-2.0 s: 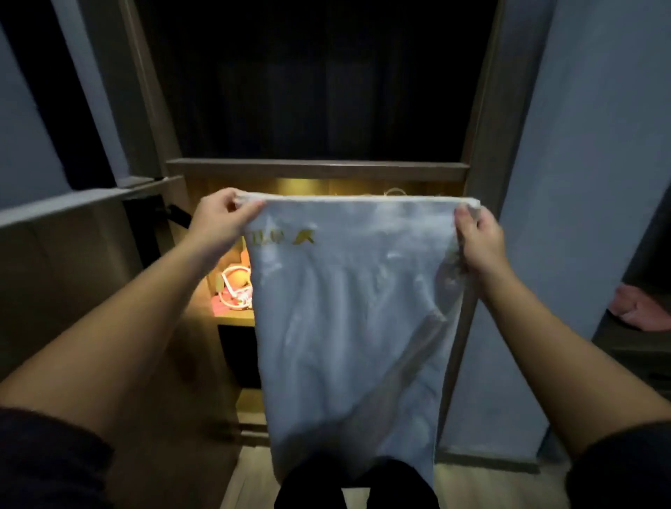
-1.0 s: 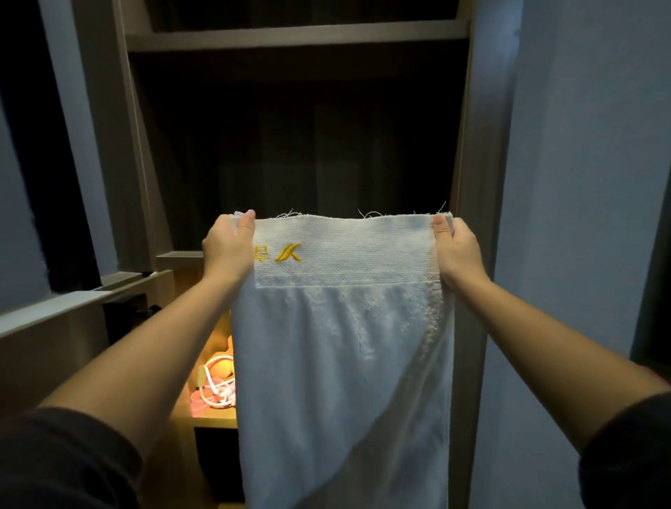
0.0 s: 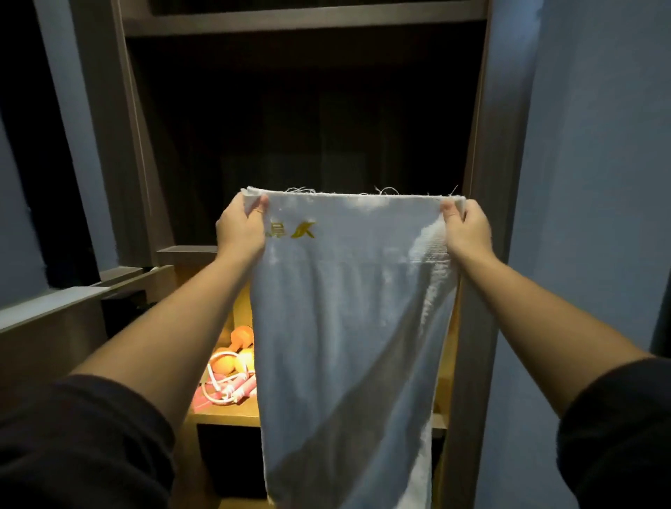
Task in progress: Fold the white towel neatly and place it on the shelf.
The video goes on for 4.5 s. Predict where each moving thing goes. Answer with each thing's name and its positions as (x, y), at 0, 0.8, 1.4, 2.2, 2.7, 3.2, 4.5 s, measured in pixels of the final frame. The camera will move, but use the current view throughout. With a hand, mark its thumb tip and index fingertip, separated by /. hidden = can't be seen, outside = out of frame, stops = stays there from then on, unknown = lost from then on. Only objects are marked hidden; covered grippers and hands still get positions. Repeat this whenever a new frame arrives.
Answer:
white towel with gold logo: (351, 346) outside outside outside outside outside outside
left hand: (261, 194)/(262, 206) (202, 358)/(228, 358) outside outside outside outside outside
right hand: (447, 202)/(445, 217) (525, 372)/(492, 365) outside/(603, 505) outside outside outside outside

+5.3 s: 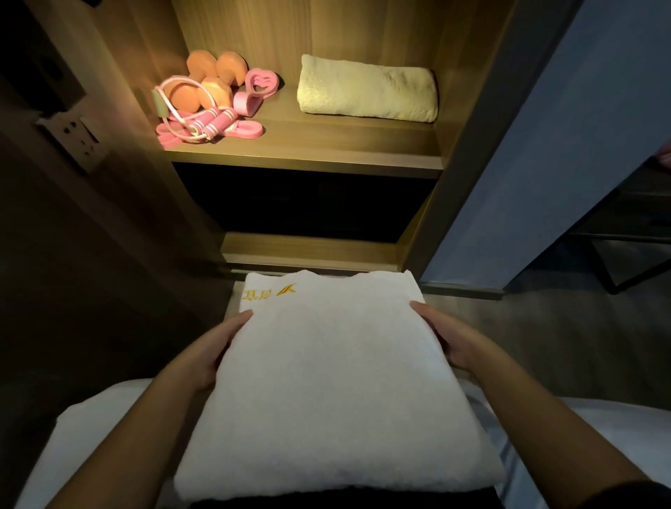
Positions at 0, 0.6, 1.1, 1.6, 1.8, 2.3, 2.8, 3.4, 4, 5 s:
white towel with gold logo: (338, 386) (339, 385) (346, 349) (350, 338) (349, 319) (339, 350) (331, 348) (313, 274) (369, 221) (371, 157)
left hand: (258, 315)/(262, 325) (246, 377)/(234, 376) (274, 366)/(256, 330) (257, 338)/(263, 328) (258, 313)/(255, 307) (229, 362)/(240, 350) (258, 394)/(263, 366) (267, 264)/(273, 247) (265, 90)/(262, 90) (288, 61)/(291, 63)
right hand: (407, 303)/(401, 317) (436, 393)/(412, 382) (437, 349)/(425, 342) (442, 328)/(431, 317) (451, 297)/(441, 293) (444, 362)/(430, 352) (380, 358)/(374, 298) (363, 279)/(357, 274) (392, 122)/(379, 122) (393, 103)/(397, 91)

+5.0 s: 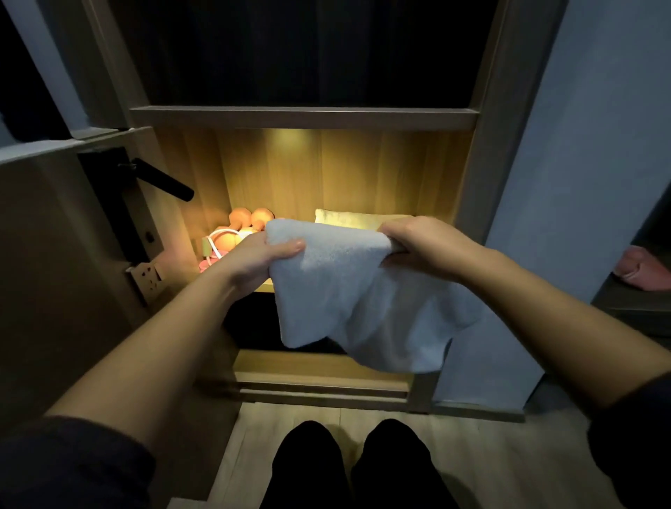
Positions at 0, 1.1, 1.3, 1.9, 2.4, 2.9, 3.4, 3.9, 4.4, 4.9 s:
white towel with gold logo: (367, 294) (350, 484) (349, 507) outside outside outside outside outside outside (362, 417)
left hand: (310, 240)/(311, 236) outside/(311, 500) outside (336, 422)/(316, 404) (286, 463)/(257, 478) (296, 412)/(287, 441) (285, 403)/(282, 406) (279, 442)/(273, 455) (279, 456)/(275, 469) (274, 340)/(274, 332)
right hand: (379, 259)/(381, 252) outside outside (369, 414)/(386, 398) (420, 449)/(438, 464) (404, 404)/(416, 439) (413, 396)/(427, 392) (422, 423)/(428, 436) (417, 426)/(424, 424) (434, 333)/(435, 311)

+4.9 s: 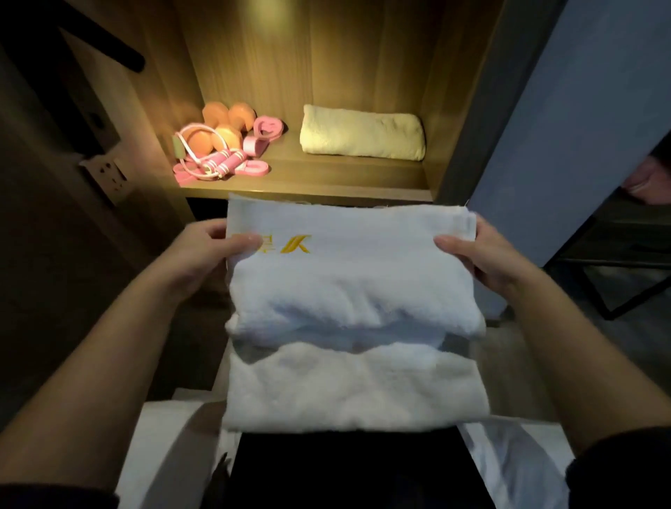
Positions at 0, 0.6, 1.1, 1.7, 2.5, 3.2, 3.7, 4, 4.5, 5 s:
white towel with gold logo: (353, 320) (350, 246) (338, 285) (336, 302) (383, 280) (399, 284) (414, 286) (377, 269) (340, 260) (344, 218)
left hand: (260, 245)/(259, 237) (244, 171)/(239, 149) (244, 242)/(249, 225) (252, 263)/(249, 260) (260, 301)/(264, 289) (288, 319)/(301, 298) (295, 315)/(311, 298) (282, 261)/(271, 255) (259, 191)/(246, 176) (254, 161)/(245, 160)
right hand: (433, 240)/(436, 218) (452, 182)/(448, 153) (441, 245)/(420, 220) (446, 273)/(442, 273) (437, 222)/(446, 225) (439, 226)/(435, 222) (450, 225)/(451, 223) (467, 225)/(484, 223) (443, 202)/(437, 177) (449, 163)/(448, 160)

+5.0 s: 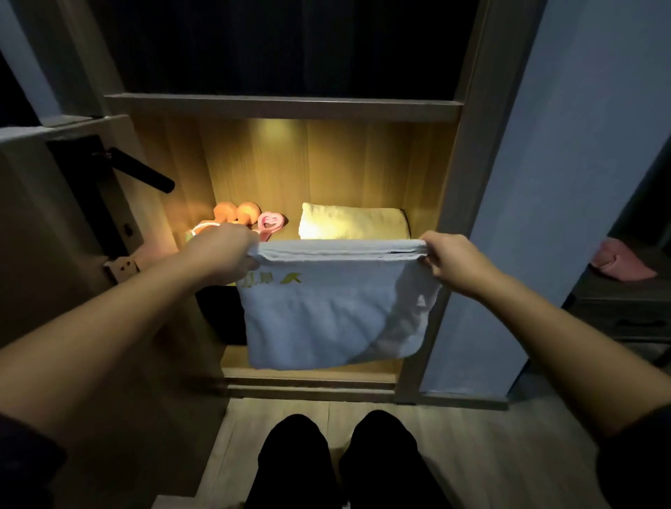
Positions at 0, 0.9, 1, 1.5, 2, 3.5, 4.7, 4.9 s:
white towel with gold logo: (338, 304) (333, 325) (333, 330) (341, 488) outside outside outside outside
left hand: (258, 256)/(251, 256) (246, 265)/(241, 258) (240, 267)/(230, 250) (228, 324)/(238, 308) (329, 474)/(323, 431) outside outside outside
right hand: (426, 255)/(425, 252) (421, 264)/(426, 263) (437, 256)/(435, 248) (463, 325)/(447, 322) (355, 467)/(364, 423) (250, 464)/(252, 433) outside outside

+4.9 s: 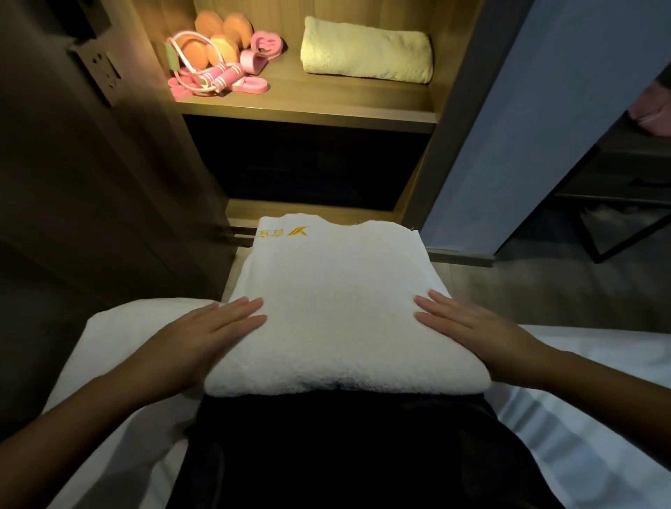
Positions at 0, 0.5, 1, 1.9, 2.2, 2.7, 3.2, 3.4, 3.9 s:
white towel with gold logo: (342, 310) (341, 310) (343, 264) (344, 257) (336, 260) (338, 262) (343, 265) (343, 265) (345, 271)
left hand: (232, 371)/(265, 309) (236, 355)/(263, 307) (230, 273)/(239, 269) (244, 231)/(247, 237) (243, 238)/(241, 247) (261, 209)/(255, 217) (300, 201)/(292, 185) (318, 219)/(312, 217) (325, 218)/(309, 232)
right hand: (444, 369)/(418, 306) (441, 351)/(419, 310) (443, 255)/(439, 253) (423, 239)/(422, 236) (404, 229)/(417, 200) (330, 228)/(330, 216) (335, 232)/(334, 218) (347, 217)/(348, 224) (363, 216)/(379, 239)

